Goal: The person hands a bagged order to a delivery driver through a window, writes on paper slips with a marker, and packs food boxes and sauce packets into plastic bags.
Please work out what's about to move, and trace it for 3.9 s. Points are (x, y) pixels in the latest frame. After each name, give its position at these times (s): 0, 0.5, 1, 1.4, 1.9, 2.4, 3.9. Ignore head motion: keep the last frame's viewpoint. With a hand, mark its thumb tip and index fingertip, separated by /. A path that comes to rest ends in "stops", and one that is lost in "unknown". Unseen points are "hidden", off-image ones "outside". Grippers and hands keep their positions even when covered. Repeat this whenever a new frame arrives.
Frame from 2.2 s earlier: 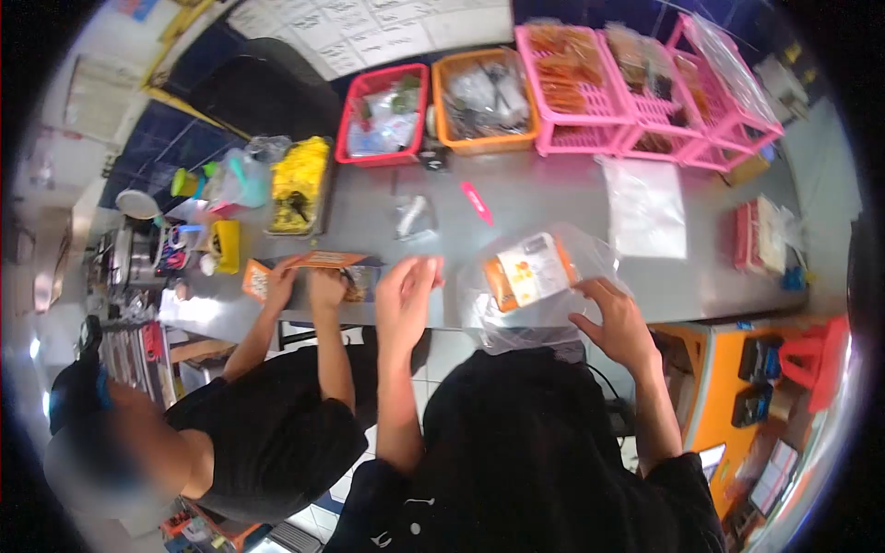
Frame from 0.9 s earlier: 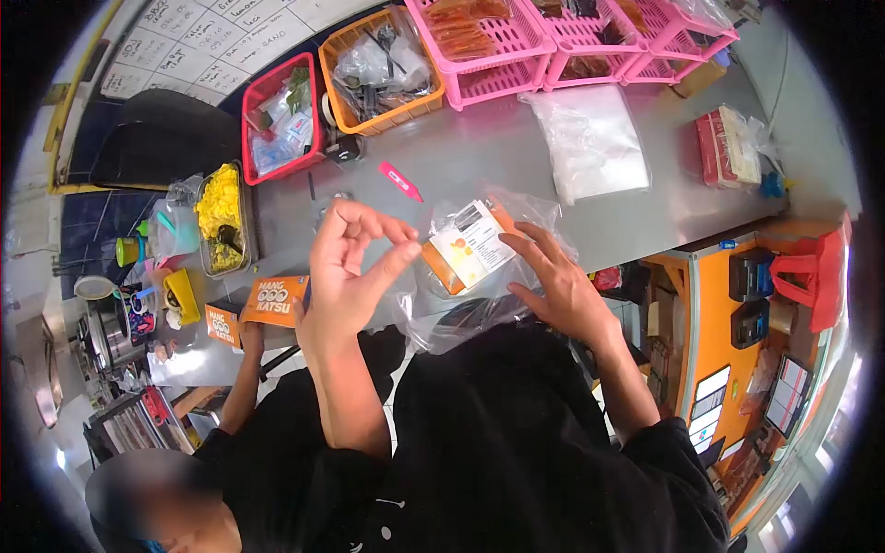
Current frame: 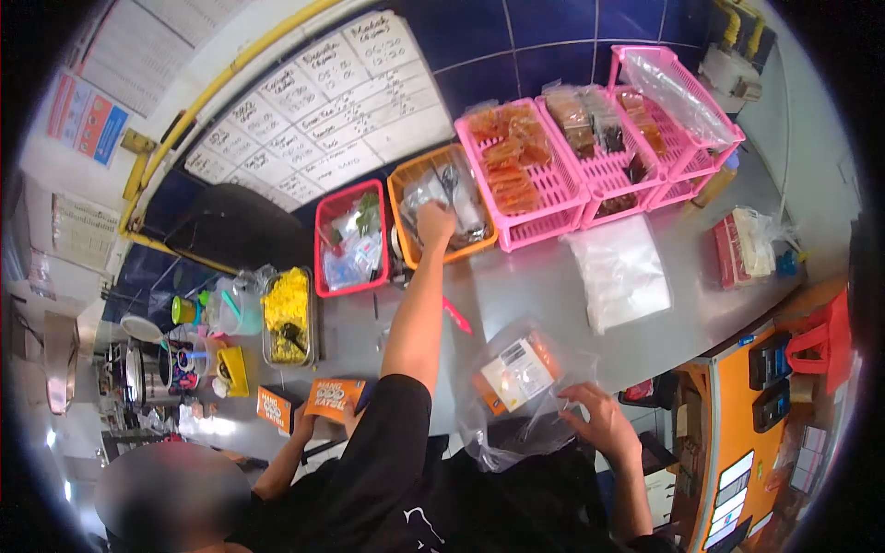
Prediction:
left hand: (449, 203)/(443, 202) (440, 214)/(434, 212) (456, 220)/(446, 214) (447, 212)/(445, 182) (433, 224)/(434, 219) (428, 225)/(433, 229) (462, 407)/(456, 400)
right hand: (566, 411)/(568, 393) (568, 408)/(569, 383) (566, 406)/(568, 375) (551, 400)/(551, 378) (435, 239)/(440, 195) (467, 206)/(483, 179) (501, 336)/(496, 326)

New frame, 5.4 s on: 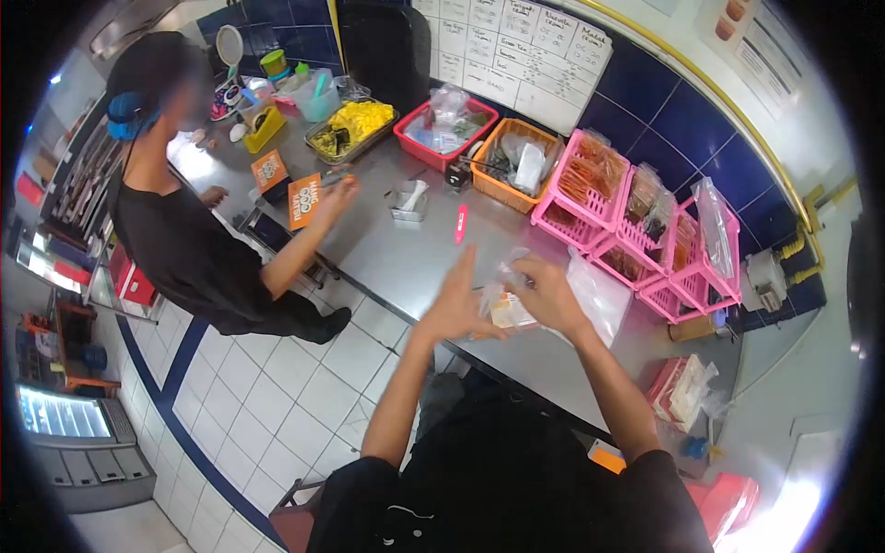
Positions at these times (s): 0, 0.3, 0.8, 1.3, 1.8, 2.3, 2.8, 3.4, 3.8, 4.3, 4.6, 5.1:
orange food box in clear plastic bag: (512, 304) (490, 310) (491, 312) (493, 327) (509, 366) (560, 369) (543, 301) (485, 327) (432, 248) (389, 204) stops
left hand: (503, 302)/(486, 248) (525, 297)/(521, 276) (530, 304)/(528, 278) (409, 304)/(430, 291) (480, 367)/(529, 309) (542, 362)/(546, 308) (522, 357)/(503, 310) (490, 356)/(482, 337) (440, 267)/(428, 255) (390, 231)/(394, 225) stops
right hand: (508, 281)/(508, 272) (513, 346)/(503, 311) (488, 313)/(501, 289) (514, 289)/(498, 270) (586, 354)/(534, 297) (610, 277)/(568, 257) (599, 312)/(594, 287) (505, 319)/(509, 308) (436, 257)/(438, 255) (430, 173)/(437, 169) (424, 176)/(431, 177) (419, 175)/(424, 174)

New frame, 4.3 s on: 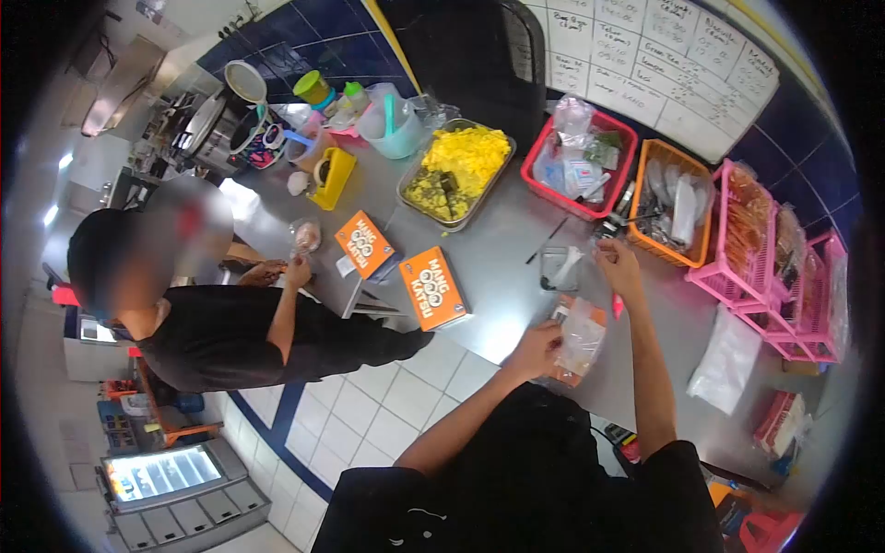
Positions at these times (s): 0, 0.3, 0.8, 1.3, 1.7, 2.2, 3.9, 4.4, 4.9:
right hand: (595, 253)/(597, 242) (577, 243)/(583, 241) (574, 246)/(579, 243) (567, 249)/(571, 237) (564, 270)/(562, 260) (584, 252)/(582, 244) (575, 332)/(576, 325) unknown

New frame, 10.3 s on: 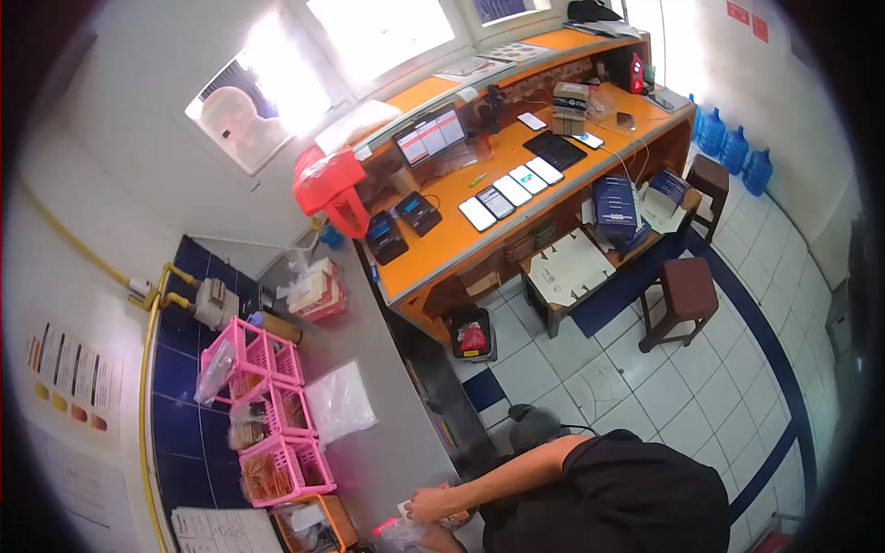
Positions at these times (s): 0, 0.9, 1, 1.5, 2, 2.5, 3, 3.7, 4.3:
orange food box in clear plastic bag: (429, 517) (430, 508) (431, 510) (393, 431) (420, 276) (421, 229) stops
empty clear plastic bag: (340, 402) (340, 402) (340, 402) (340, 402) (340, 402) (340, 402) (340, 407) (350, 408) (279, 421)
left hand: (422, 504)/(413, 505) (419, 515)/(415, 518) (416, 517)/(419, 520) (375, 395)/(380, 406) (382, 264)/(374, 259) (334, 397)/(329, 400) (345, 420)/(345, 423) (351, 420)/(349, 421) (262, 433)/(261, 427)
right hand: (422, 517)/(421, 510) (424, 512)/(422, 513) (428, 509)/(426, 509) (394, 405)/(374, 397) (402, 243)/(403, 240) (401, 266)/(396, 255) (398, 295)/(391, 296) (411, 299)/(406, 303) (400, 311)/(391, 311)

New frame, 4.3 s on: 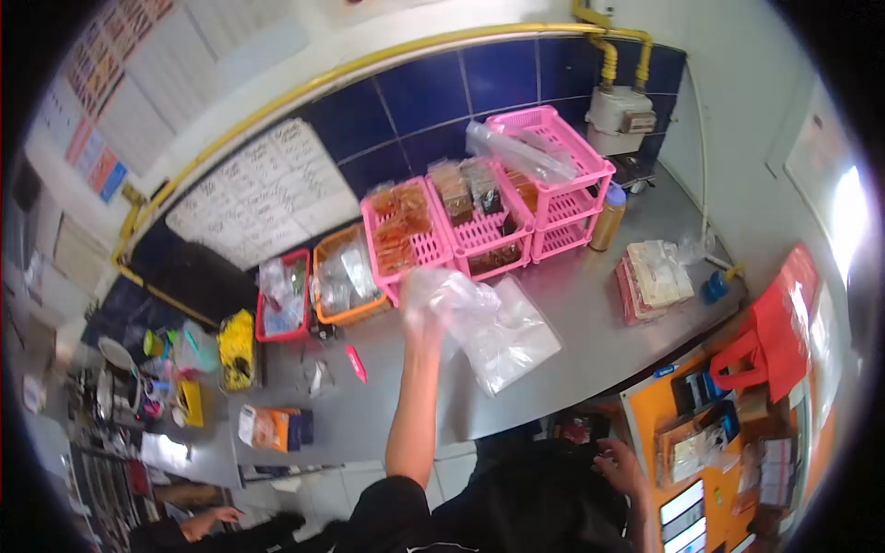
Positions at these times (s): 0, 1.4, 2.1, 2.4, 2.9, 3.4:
empty clear plastic bag: (454, 301) (436, 549) outside outside outside outside
left hand: (427, 283)/(440, 272) (420, 538)/(436, 532) outside outside outside outside
right hand: (596, 458)/(602, 438) outside outside outside outside outside

